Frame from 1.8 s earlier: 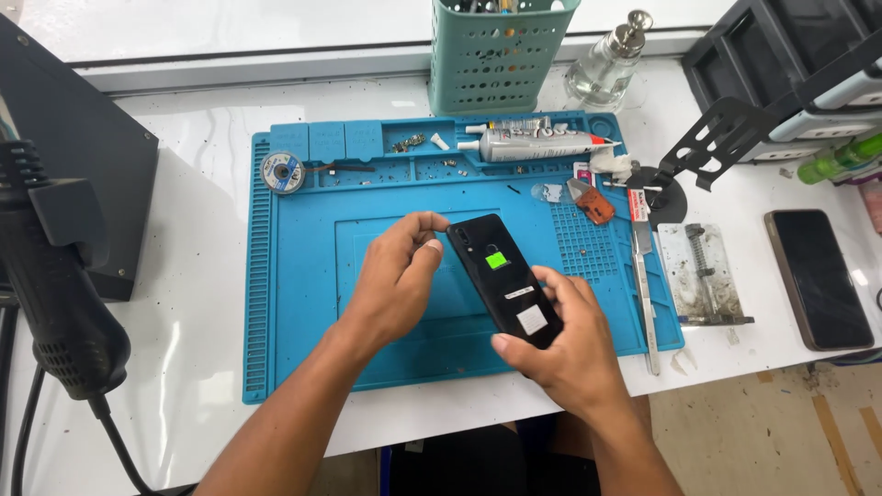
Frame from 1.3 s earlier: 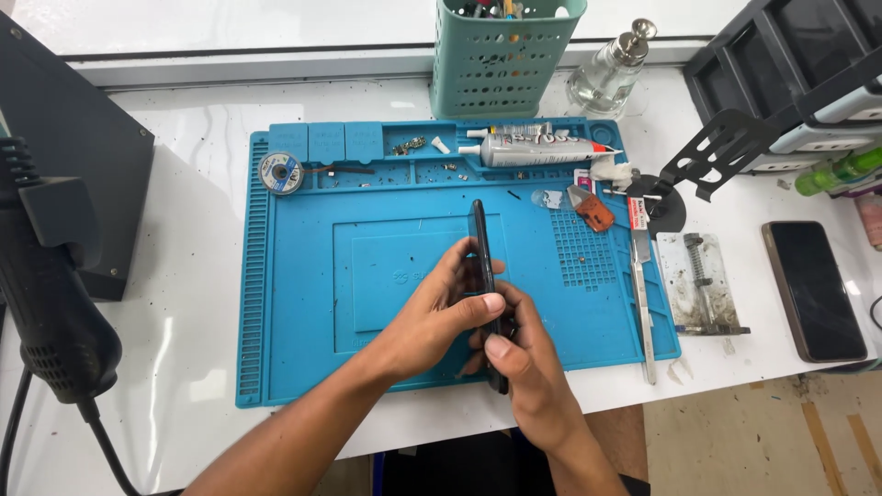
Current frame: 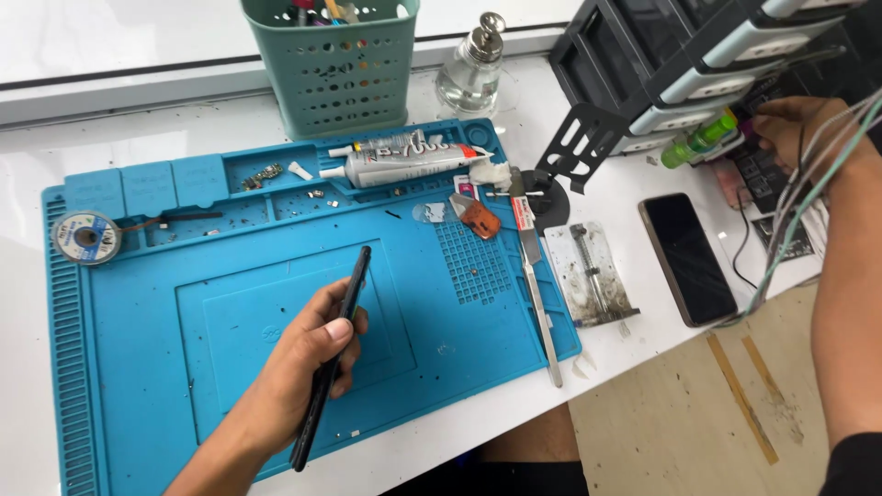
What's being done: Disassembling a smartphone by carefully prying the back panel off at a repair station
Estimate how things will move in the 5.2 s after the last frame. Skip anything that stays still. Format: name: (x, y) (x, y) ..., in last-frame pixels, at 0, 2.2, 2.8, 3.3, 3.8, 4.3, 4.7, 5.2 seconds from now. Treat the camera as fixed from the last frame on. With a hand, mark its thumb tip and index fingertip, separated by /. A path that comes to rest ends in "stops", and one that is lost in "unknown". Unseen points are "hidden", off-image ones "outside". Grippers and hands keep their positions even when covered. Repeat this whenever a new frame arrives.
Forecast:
black smartphone with stickers on its back: (332, 358) (329, 353) (357, 366) (369, 369) (372, 369) stops
left hand: (343, 325)/(371, 286) (322, 303)/(363, 288) (346, 320)/(368, 288) (364, 332)/(365, 286) (370, 338)/(361, 286) (372, 340)/(360, 288) (372, 341)/(358, 287) (380, 347)/(360, 293)
right hand: (756, 114)/(756, 113) (654, 280)/(641, 267) (400, 339)/(395, 317) (408, 343)/(404, 335) (410, 347)/(406, 340) (408, 347)/(407, 347) (406, 348)/(406, 347) (409, 339)/(406, 319)

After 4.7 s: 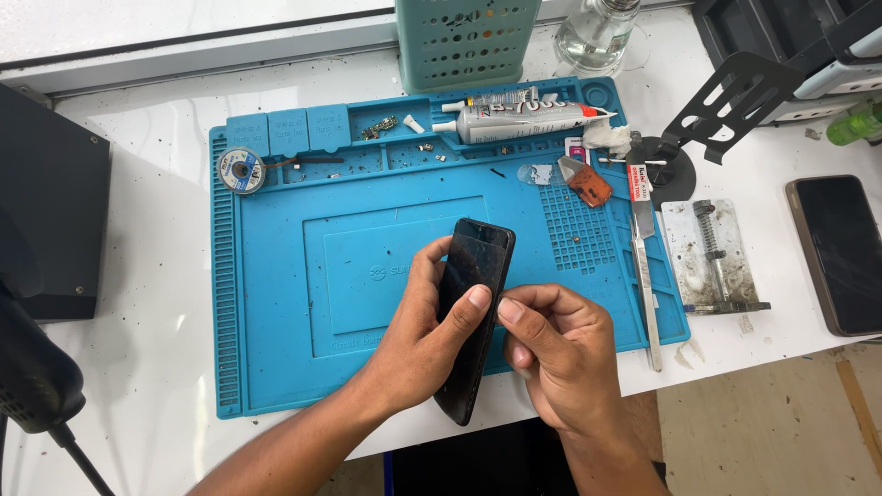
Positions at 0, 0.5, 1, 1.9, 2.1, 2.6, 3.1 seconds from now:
black smartphone with stickers on its back: (473, 321) (476, 325) (469, 324) (453, 335) (464, 351) (468, 252) (424, 242)
left hand: (479, 291)/(464, 240) (487, 296)/(466, 245) (482, 287)/(472, 252) (464, 278)/(493, 319) (484, 311)/(506, 300) (346, 194)/(443, 222) (429, 237)/(436, 237)
right hand: (506, 305)/(505, 305) (511, 297)/(508, 278) (489, 314)/(496, 276) (474, 316)/(507, 302) (556, 264)/(519, 280) (542, 285)/(525, 236) (425, 337)/(473, 274)

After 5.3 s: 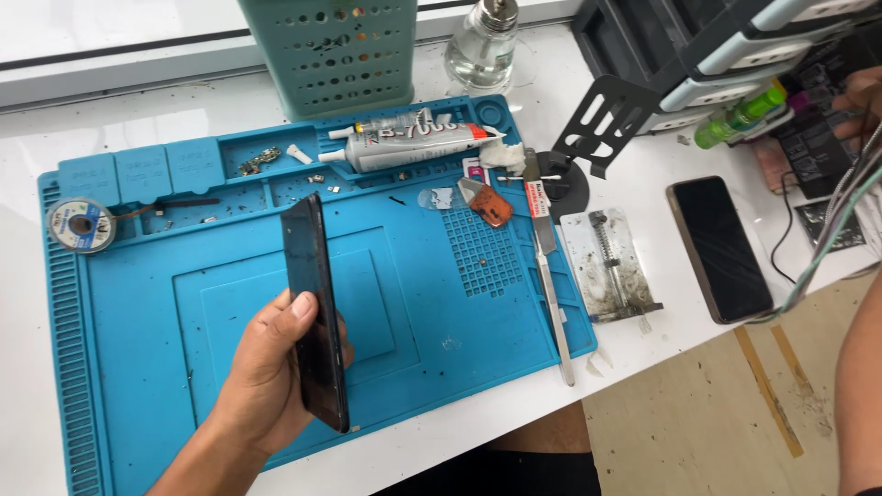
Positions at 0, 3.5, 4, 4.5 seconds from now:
black smartphone with stickers on its back: (316, 311) (298, 307) (300, 310) (298, 303)
left hand: (310, 295)/(318, 320) (288, 287)/(301, 308) (294, 289)/(304, 317) (286, 286)/(307, 311)

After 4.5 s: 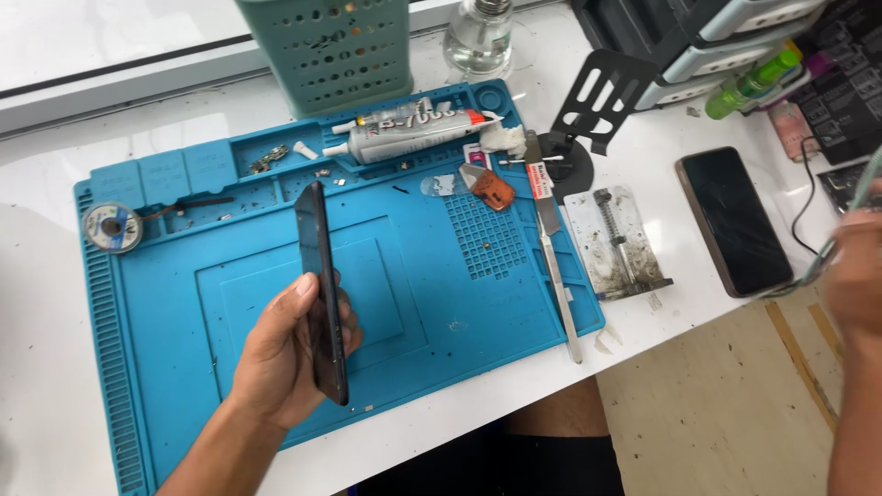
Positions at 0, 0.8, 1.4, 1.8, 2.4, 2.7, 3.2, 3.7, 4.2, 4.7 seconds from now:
black smartphone with stickers on its back: (322, 293) (321, 291) (321, 292) (321, 291) (321, 291) (323, 292) (326, 293) (326, 292) (339, 298) (348, 308)
smartphone in a brown case: (733, 222) (739, 212) (733, 207) (734, 208) (735, 205) (726, 199) (721, 197) (712, 203) stops
left hand: (310, 278)/(332, 301) (307, 278)/(339, 284) (307, 280)/(339, 284) (307, 279)/(337, 284) (308, 278)/(339, 286) (308, 279)/(340, 285) (312, 280)/(340, 293) (313, 279)/(340, 295) (332, 288)/(344, 299) (347, 297)/(365, 294)
right hand: (864, 218)/(844, 221) (719, 280)/(811, 216) (722, 272)/(799, 219) (722, 275)/(798, 220) (717, 268)/(821, 209) (716, 254)/(816, 197) (708, 255)/(819, 197) (720, 257)/(850, 218) (518, 312)/(495, 302) (458, 320)/(446, 291)

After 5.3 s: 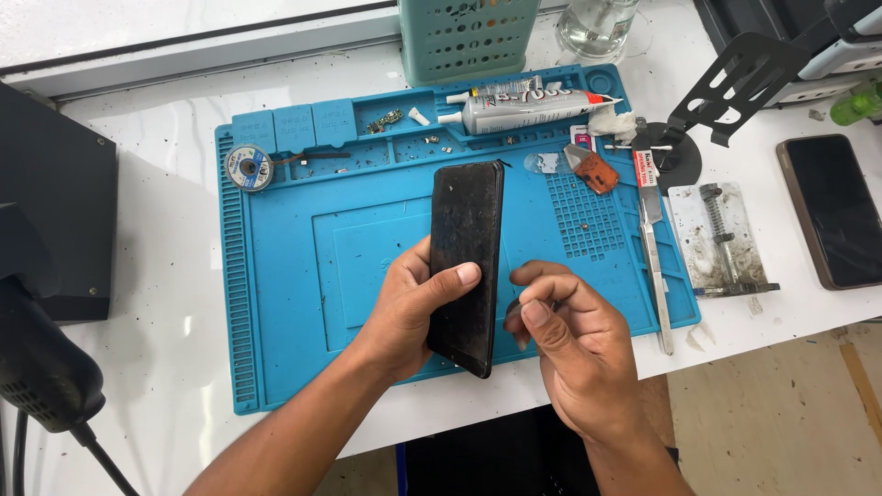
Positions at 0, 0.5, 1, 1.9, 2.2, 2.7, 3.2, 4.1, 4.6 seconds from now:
black smartphone with stickers on its back: (464, 267) (468, 274) (470, 273) (468, 273) (470, 274) (470, 271) (470, 269) (440, 246) (431, 242)
left hand: (474, 269)/(479, 253) (481, 276)/(475, 259) (485, 278)/(478, 257) (483, 278)/(477, 260) (484, 279)/(477, 262) (487, 279)/(480, 253) (487, 273)/(474, 250) (459, 250)/(440, 226) (446, 242)/(432, 234)
right hand: (530, 306)/(525, 304) (517, 307)/(511, 304) (515, 308)/(510, 306) (513, 309)/(507, 304) (511, 310)/(507, 306) (514, 311)/(527, 287) (517, 304)/(510, 306) (497, 262)/(498, 282) (483, 277)/(491, 315)

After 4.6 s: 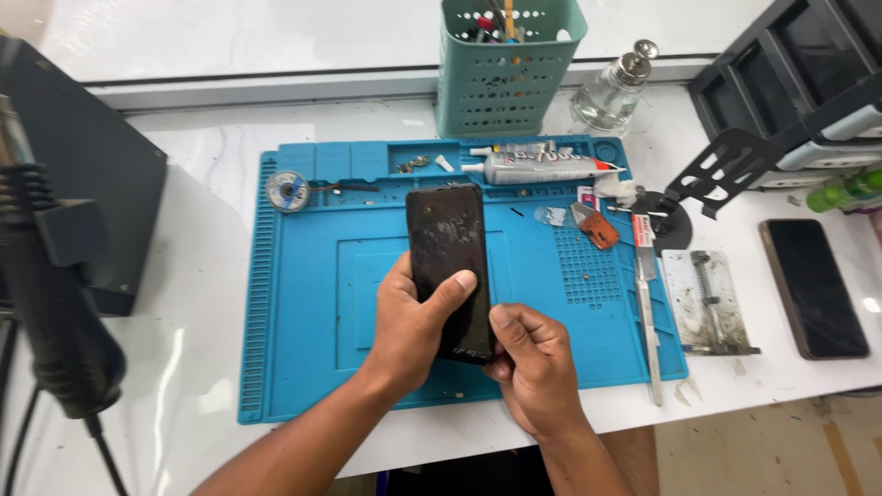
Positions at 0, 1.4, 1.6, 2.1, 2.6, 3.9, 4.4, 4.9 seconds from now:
black smartphone with stickers on its back: (451, 274) (462, 280) (460, 278) (456, 276) (460, 280) (464, 286) (463, 287) (470, 293)
left hand: (466, 274)/(452, 266) (477, 281)/(471, 268) (475, 280)/(468, 265) (472, 277)/(463, 263) (479, 281)/(469, 263) (482, 289)/(472, 283) (488, 289)/(475, 282) (489, 295)/(478, 287)
right hand: (495, 311)/(499, 347) (500, 348)/(498, 363) (497, 345)/(496, 361) (497, 334)/(494, 361) (505, 324)/(498, 352) (505, 306)/(497, 330) (508, 305)/(498, 324) (506, 318)/(505, 263)

